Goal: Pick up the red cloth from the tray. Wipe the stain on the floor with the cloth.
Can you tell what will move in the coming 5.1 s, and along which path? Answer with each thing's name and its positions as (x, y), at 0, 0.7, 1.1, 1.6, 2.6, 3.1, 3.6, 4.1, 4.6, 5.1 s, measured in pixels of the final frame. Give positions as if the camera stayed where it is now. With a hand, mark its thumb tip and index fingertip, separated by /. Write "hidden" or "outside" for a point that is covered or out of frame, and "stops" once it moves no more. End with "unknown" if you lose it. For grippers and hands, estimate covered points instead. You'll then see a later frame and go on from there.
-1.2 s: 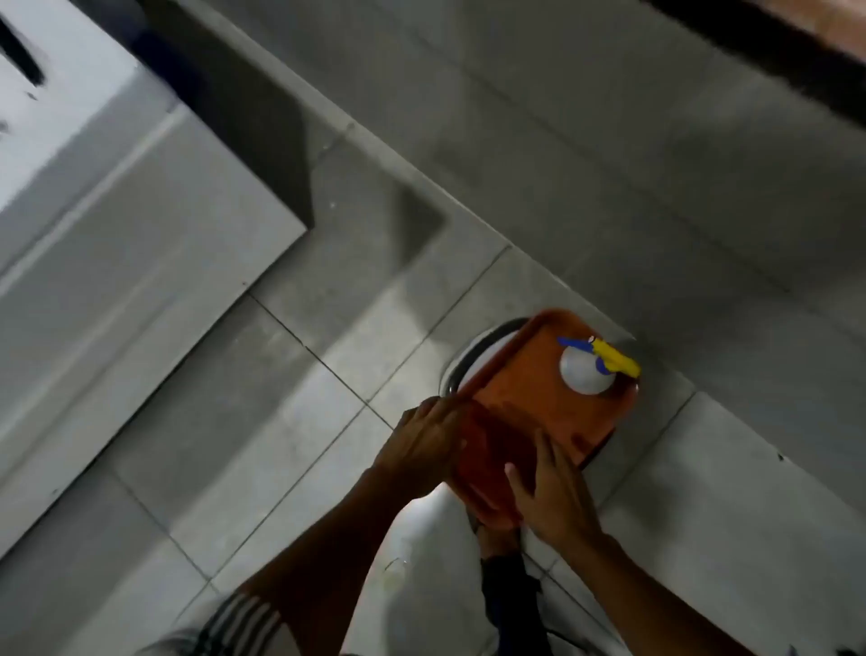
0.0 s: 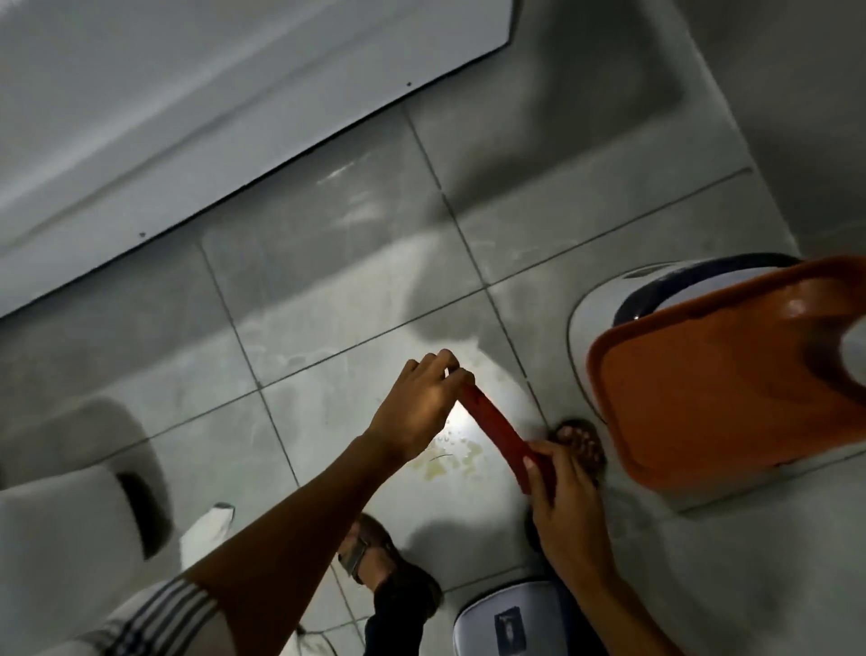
red cloth: (503, 436) (456, 445) (446, 442) (467, 453) (425, 465) (421, 438) (454, 434) (446, 473) (422, 443) (436, 461)
left hand: (441, 387)/(468, 371) (374, 436)/(364, 411) (380, 449)/(359, 428) (374, 451)/(357, 429) (369, 452)/(354, 431) (369, 453)/(354, 430) (368, 453)/(354, 431) (367, 454)/(354, 431) (370, 455)/(355, 431) (389, 462)/(389, 440)
right hand: (526, 466)/(527, 454) (453, 471)/(453, 437) (425, 445)/(421, 416) (446, 453)/(450, 421) (404, 471)/(399, 440) (400, 440)/(401, 409) (434, 437)/(432, 405) (427, 480)/(419, 449) (400, 448)/(396, 417) (413, 514)/(430, 488)

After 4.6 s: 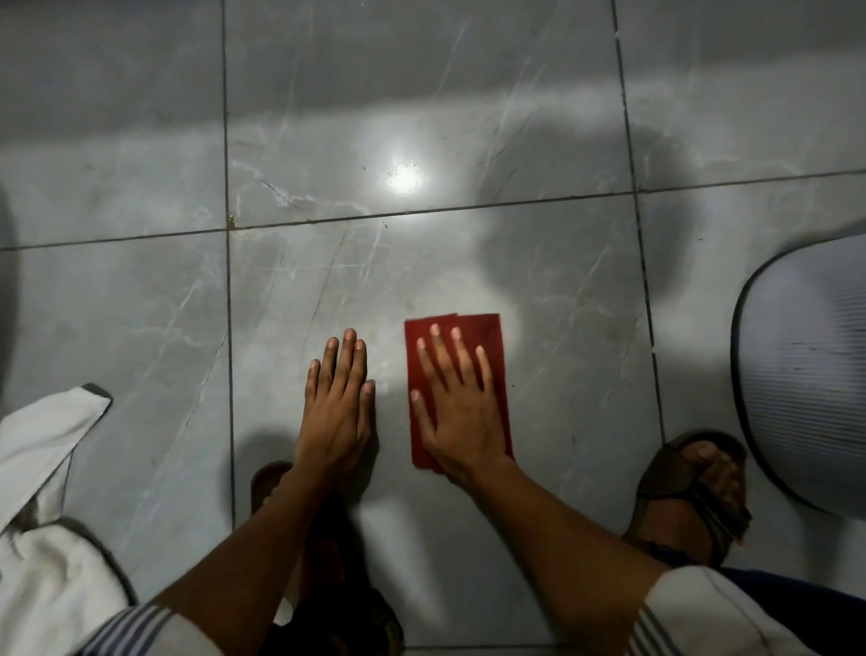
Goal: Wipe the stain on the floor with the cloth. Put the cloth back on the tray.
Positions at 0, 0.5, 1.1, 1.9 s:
red cloth: (457, 392) (471, 427) (481, 416) outside
left hand: (365, 384)/(353, 341) (393, 405)/(406, 369) (406, 391)/(432, 382) unknown
right hand: (418, 390)/(430, 338) (408, 500)/(445, 468) (459, 472)/(466, 449) outside

